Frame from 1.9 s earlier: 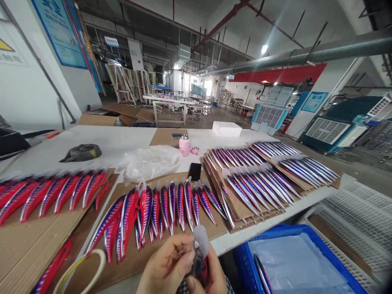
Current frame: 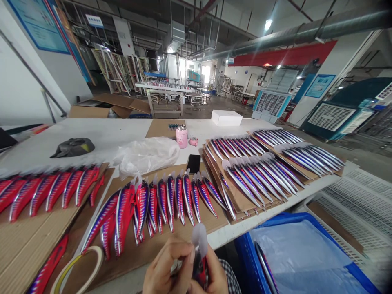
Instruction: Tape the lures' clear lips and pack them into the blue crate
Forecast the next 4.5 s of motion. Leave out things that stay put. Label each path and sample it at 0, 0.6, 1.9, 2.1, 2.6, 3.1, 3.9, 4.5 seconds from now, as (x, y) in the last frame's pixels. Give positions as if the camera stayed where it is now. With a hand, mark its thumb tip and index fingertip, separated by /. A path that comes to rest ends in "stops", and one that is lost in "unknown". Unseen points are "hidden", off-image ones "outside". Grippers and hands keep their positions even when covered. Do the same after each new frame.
right hand: (183, 282)/(194, 243) (186, 278)/(196, 239) (197, 270)/(204, 238) (197, 268)/(205, 237) (197, 269)/(204, 239) (197, 267)/(205, 239) (195, 269)/(205, 240) (196, 271)/(205, 241)

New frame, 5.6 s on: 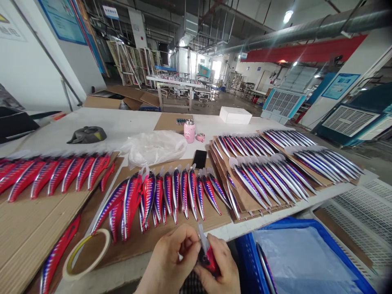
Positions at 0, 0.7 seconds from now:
right hand: (199, 265)/(207, 239) (195, 272)/(203, 239)

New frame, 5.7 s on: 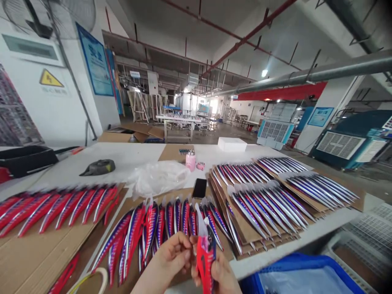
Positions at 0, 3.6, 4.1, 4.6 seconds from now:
red and purple fishing lure with clear lip: (206, 255) (202, 281) (202, 275) (201, 283)
left hand: (194, 247)/(188, 249) (186, 257)/(189, 257) (178, 255)/(186, 257) (188, 264)/(185, 261)

